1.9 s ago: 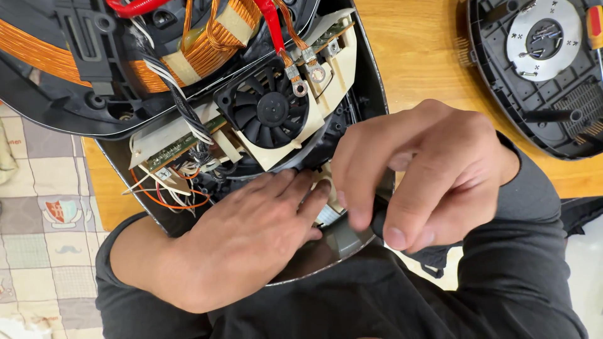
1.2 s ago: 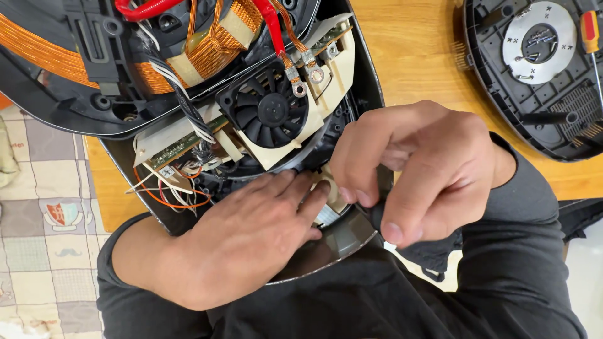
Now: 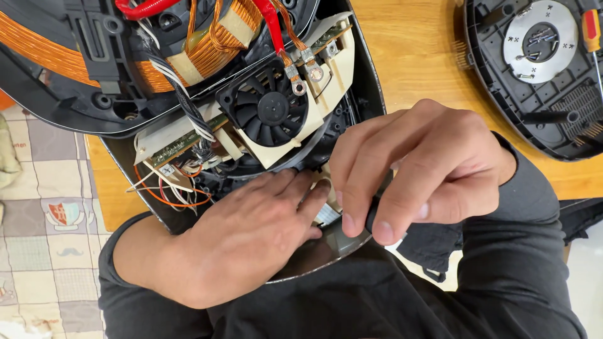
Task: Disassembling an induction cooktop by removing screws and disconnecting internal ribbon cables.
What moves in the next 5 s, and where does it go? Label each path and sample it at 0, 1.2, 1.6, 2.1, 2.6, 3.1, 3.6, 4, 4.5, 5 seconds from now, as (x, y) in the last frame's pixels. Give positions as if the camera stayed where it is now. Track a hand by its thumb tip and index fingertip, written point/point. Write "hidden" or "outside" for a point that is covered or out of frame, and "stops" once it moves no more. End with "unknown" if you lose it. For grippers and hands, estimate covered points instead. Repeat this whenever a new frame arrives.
right hand: (410, 214)/(383, 238) (404, 233)/(393, 241) (404, 232)/(388, 234) (403, 227)/(390, 236) (407, 232)/(393, 236) (413, 230)/(397, 234) (411, 224)/(398, 233) (413, 214)/(395, 233) (409, 223)/(395, 236) (411, 217)/(393, 235)

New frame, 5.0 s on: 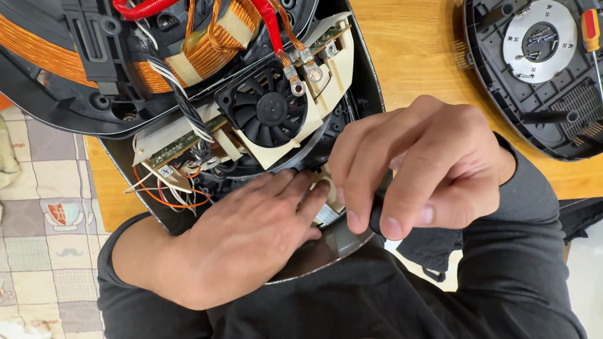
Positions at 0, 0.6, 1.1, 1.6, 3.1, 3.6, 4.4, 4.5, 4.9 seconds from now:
right hand: (409, 217)/(391, 235) (409, 233)/(391, 238) (411, 222)/(389, 241) (408, 223)/(385, 239) (411, 218)/(392, 235) (409, 220)/(395, 233) (400, 250)/(397, 232) (402, 236)/(396, 233) (399, 249)/(396, 232)

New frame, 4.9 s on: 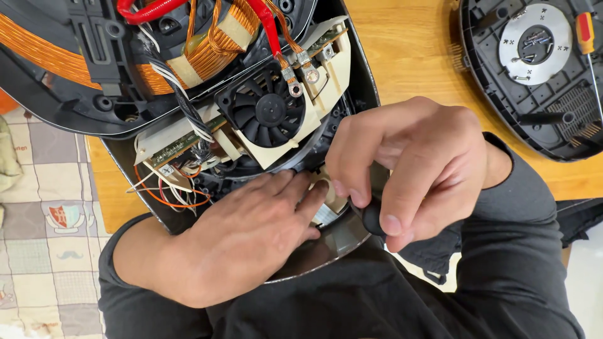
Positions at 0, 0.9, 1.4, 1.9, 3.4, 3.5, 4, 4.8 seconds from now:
right hand: (392, 244)/(389, 228) (404, 217)/(387, 230) (404, 218)/(388, 233) (404, 219)/(390, 231) (404, 217)/(388, 231) (400, 224)/(389, 230) (404, 224)/(392, 230) (399, 228)/(388, 230)

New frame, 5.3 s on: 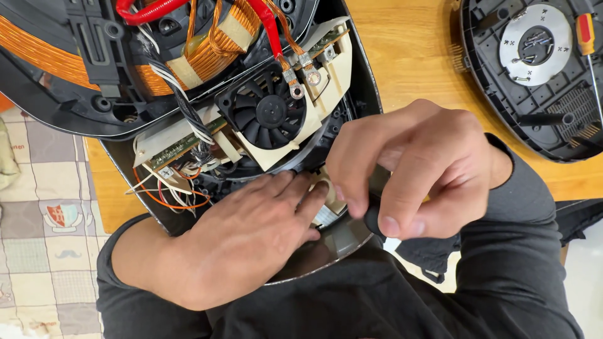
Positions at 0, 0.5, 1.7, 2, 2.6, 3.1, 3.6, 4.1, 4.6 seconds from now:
right hand: (401, 227)/(391, 232) (402, 224)/(391, 233) (407, 221)/(386, 229) (404, 218)/(384, 231) (410, 211)/(384, 233) (409, 214)/(383, 233) (406, 226)/(383, 237) (409, 224)/(390, 244) (411, 221)/(391, 239)

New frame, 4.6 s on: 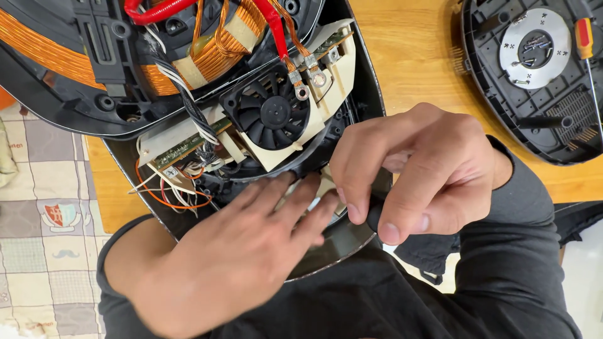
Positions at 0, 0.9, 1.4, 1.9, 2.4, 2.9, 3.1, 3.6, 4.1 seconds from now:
left hand: (313, 243)/(335, 195) (353, 283)/(349, 209) (352, 282)/(349, 208) (336, 247)/(353, 206) (349, 253)/(361, 200) (353, 274)/(367, 212) (355, 280)/(366, 216) stops
right hand: (410, 222)/(390, 240) (406, 223)/(389, 243) (407, 219)/(383, 239) (404, 224)/(385, 233) (410, 212)/(389, 235) (416, 210)/(393, 233) (409, 233)/(396, 237) (406, 234)/(395, 236) (412, 236)/(394, 236)

